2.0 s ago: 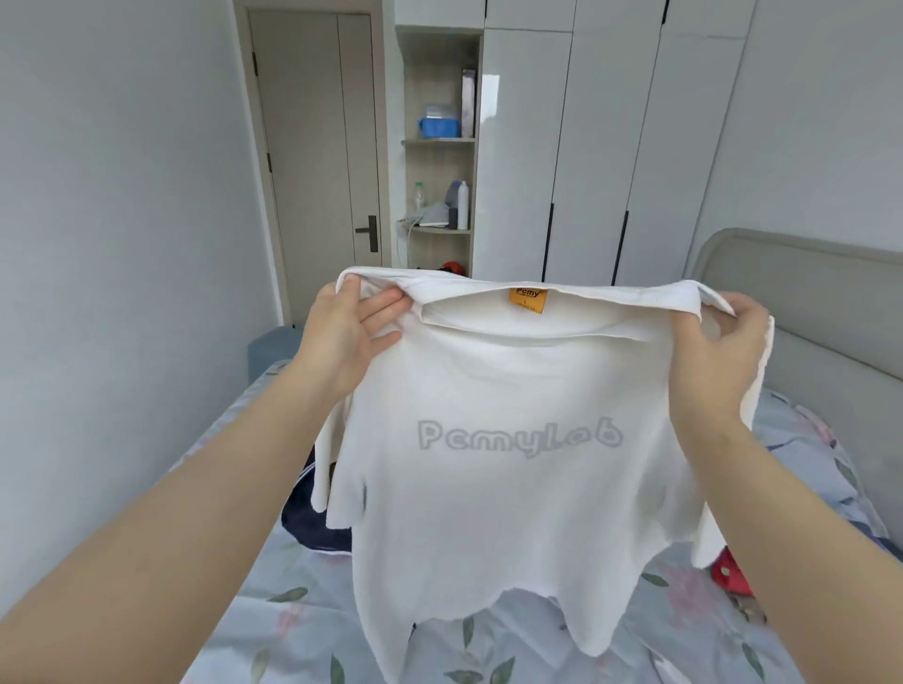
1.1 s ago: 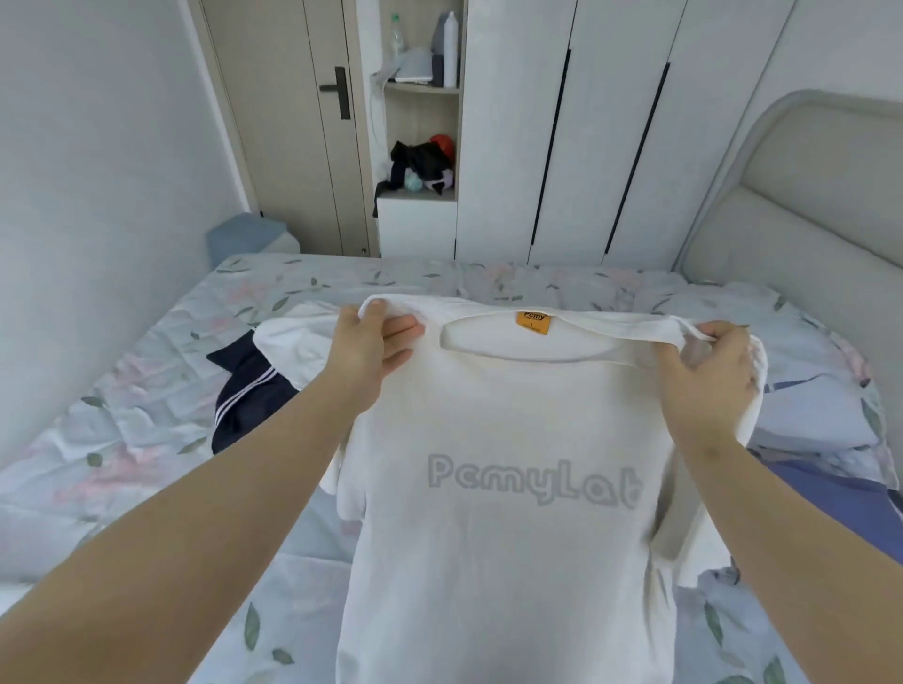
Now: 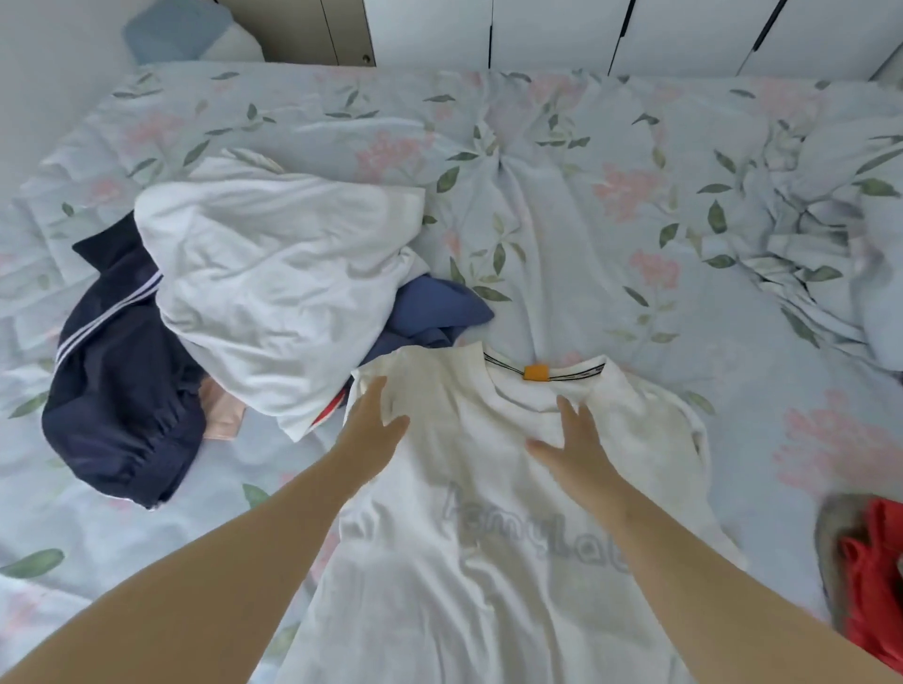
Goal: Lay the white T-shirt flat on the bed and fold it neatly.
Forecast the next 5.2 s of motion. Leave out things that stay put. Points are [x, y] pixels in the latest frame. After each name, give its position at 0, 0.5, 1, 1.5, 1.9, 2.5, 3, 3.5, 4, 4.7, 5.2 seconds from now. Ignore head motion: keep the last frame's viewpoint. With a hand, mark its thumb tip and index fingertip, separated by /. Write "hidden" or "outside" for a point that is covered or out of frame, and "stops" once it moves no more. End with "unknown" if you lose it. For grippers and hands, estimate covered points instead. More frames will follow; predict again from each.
white printed T-shirt: [501, 543] [495, 519] [493, 520] [476, 531] [486, 532] [483, 544] [498, 565] [510, 579] [519, 570] [549, 598] [571, 611]
left hand: [405, 411]/[384, 371] [380, 415]/[376, 408] [312, 415]/[301, 427] [262, 392]/[264, 393] [311, 421]/[266, 422] [281, 437]/[271, 428] [436, 420]/[426, 389] [391, 417]/[379, 424] [474, 447]/[461, 396] [574, 519]/[561, 460] [606, 519]/[595, 475]
right hand: [526, 434]/[559, 389] [486, 495]/[499, 436] [478, 499]/[500, 436] [476, 500]/[500, 437] [474, 501]/[499, 435] [473, 500]/[499, 436] [506, 497]/[519, 436] [509, 512]/[511, 532] [595, 496]/[601, 485] [869, 583]/[876, 584] [890, 565]/[886, 549]

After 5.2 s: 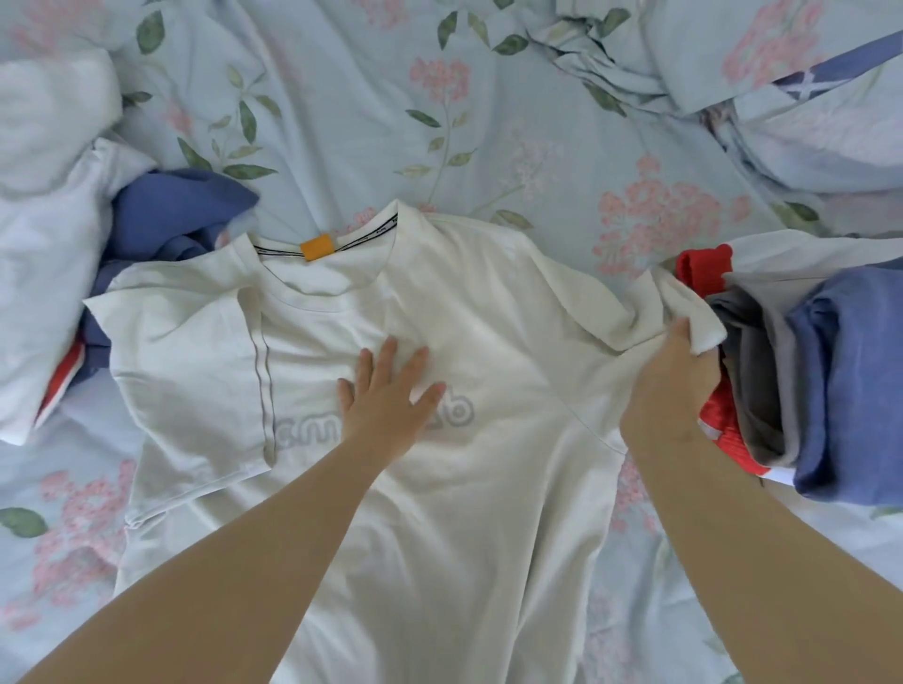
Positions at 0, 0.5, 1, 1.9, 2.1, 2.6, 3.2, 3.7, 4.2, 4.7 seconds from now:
white printed T-shirt: [409, 487] [396, 494] [387, 488] [439, 505] [445, 507] [431, 502] [254, 482] [249, 550] [223, 596] [228, 678]
left hand: [436, 379]/[421, 339] [421, 326]/[406, 341] [391, 309]/[371, 279] [557, 332]/[523, 306] [542, 328]/[520, 304] [504, 313]/[515, 310] [161, 355]/[183, 299] [211, 433]/[223, 394] [186, 504]/[172, 454] [188, 671]/[175, 615]
right hand: [686, 312]/[686, 299] [506, 425]/[504, 436] [543, 423]/[561, 413] [535, 441]/[559, 434] [561, 451]/[564, 442] [557, 447]/[550, 425] [206, 532]/[184, 447] [248, 643]/[255, 601] outside outside

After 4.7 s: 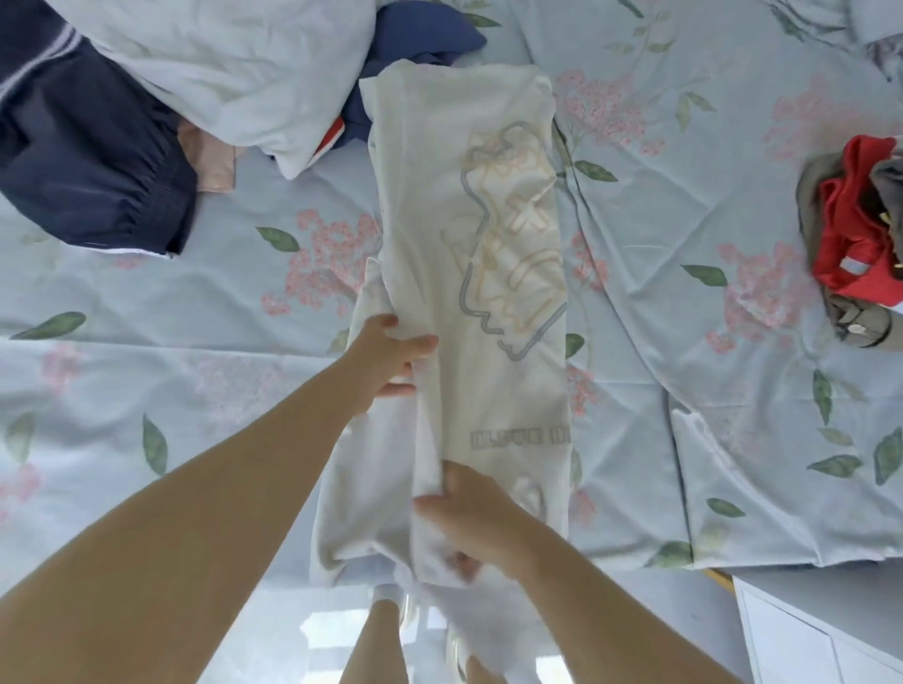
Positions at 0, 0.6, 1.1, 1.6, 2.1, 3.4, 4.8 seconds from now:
white printed T-shirt: [473, 346] [452, 338] [463, 345] [463, 359] [468, 349] [464, 343] [469, 260]
left hand: [436, 341]/[406, 321] [352, 449]/[355, 447] [368, 441]/[369, 440] [375, 565]/[383, 552] [378, 505]/[370, 509] [376, 510]/[379, 507] [405, 311]/[386, 280]
right hand: [419, 495]/[414, 494] [515, 495]/[560, 461] [559, 515]/[551, 513] [546, 587]/[539, 578] [558, 538]/[563, 546] [538, 523]/[538, 499] [530, 318]/[551, 294]

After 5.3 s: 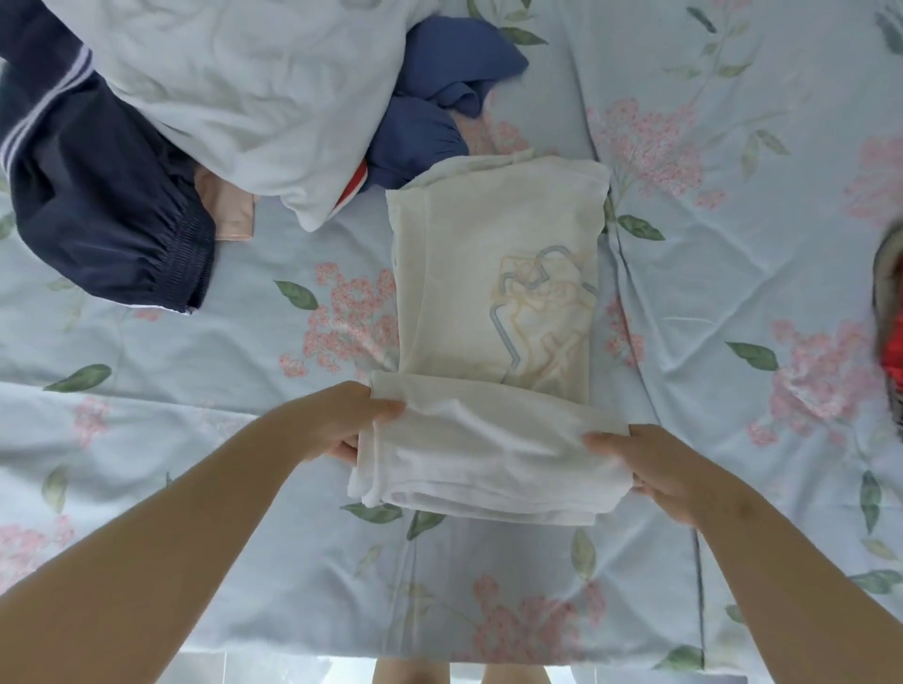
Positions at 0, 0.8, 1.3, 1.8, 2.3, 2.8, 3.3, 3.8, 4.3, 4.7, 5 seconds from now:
white printed T-shirt: [494, 353] [492, 335] [495, 337] [496, 333] [495, 281] [497, 276] [497, 287] [498, 282] [498, 393] [484, 483] [487, 479]
left hand: [404, 406]/[402, 417] [420, 240]/[378, 218] [429, 218]/[417, 178] [423, 200]/[417, 196] [415, 218]/[361, 177] [402, 394]/[384, 392] [424, 346]/[395, 346] [421, 251]/[420, 246] [385, 398]/[382, 402] [392, 485]/[365, 489] [423, 438]/[361, 412]
right hand: [579, 438]/[577, 444] [585, 265]/[600, 262] [593, 250]/[600, 249] [605, 243]/[619, 271] [609, 217]/[640, 207] [559, 366]/[567, 370] [579, 362]/[581, 356] [591, 261]/[592, 253] [655, 429]/[640, 423] [572, 530]/[582, 533] [557, 464]/[600, 464]

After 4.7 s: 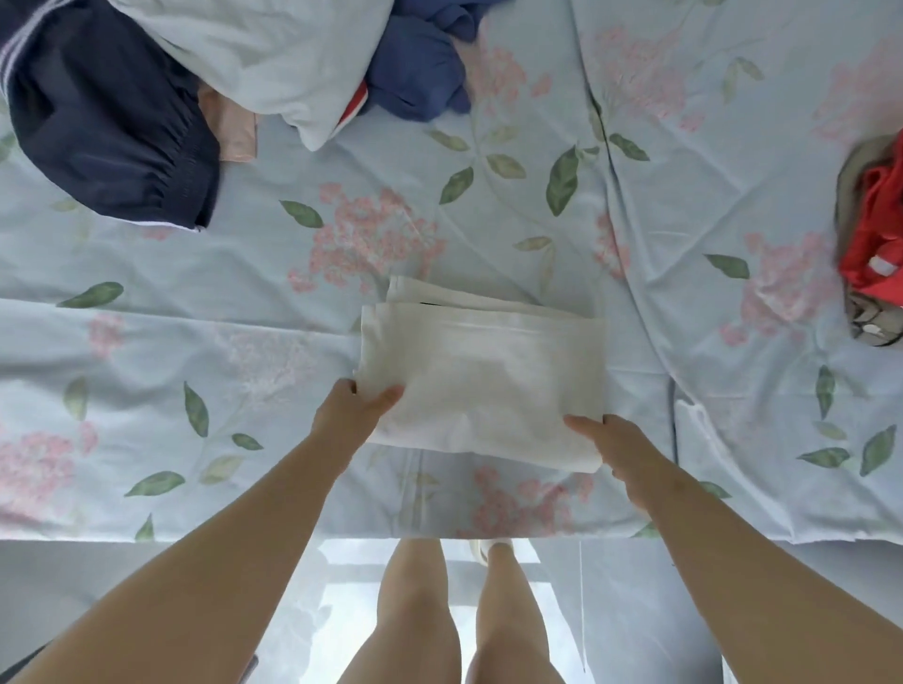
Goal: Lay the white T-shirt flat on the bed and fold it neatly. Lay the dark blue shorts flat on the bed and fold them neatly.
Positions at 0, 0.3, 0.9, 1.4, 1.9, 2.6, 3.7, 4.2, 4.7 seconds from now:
white printed T-shirt: [484, 378] [486, 379] [667, 391] outside outside outside hidden hidden hidden
navy shorts with white stripes: [110, 113] [110, 113] [110, 113] [110, 113] [110, 113] [110, 113] [110, 113] [110, 113] [102, 80]
left hand: [400, 382]/[374, 391] [426, 343]/[366, 325] [614, 343]/[566, 332] outside/[887, 380] outside/[896, 364] [590, 134]/[569, 81] [13, 210]/[43, 178] [142, 260]/[154, 221] [177, 208]/[174, 195]
right hand: [564, 414]/[573, 421] [550, 364]/[589, 367] [759, 381]/[759, 382] outside outside [765, 171]/[752, 119] [174, 207]/[210, 178] [209, 223]/[232, 208] [243, 260]/[259, 246]

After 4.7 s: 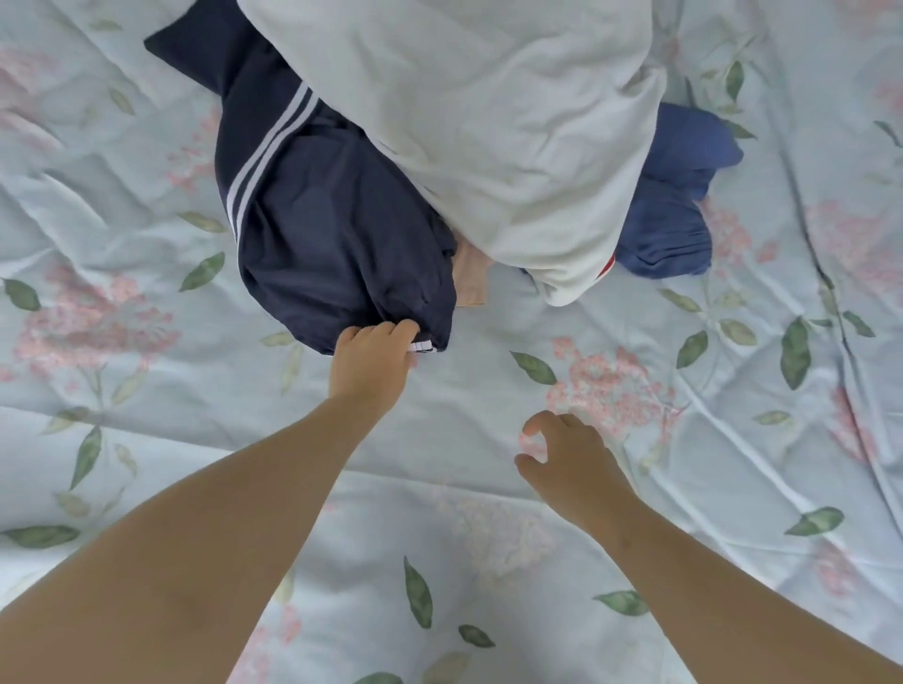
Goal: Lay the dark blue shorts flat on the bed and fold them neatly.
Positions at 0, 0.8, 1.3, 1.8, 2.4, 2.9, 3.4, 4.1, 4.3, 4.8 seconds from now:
navy shorts with white stripes: [332, 212] [636, 173] outside hidden hidden hidden hidden [815, 284] [794, 294] [757, 344]

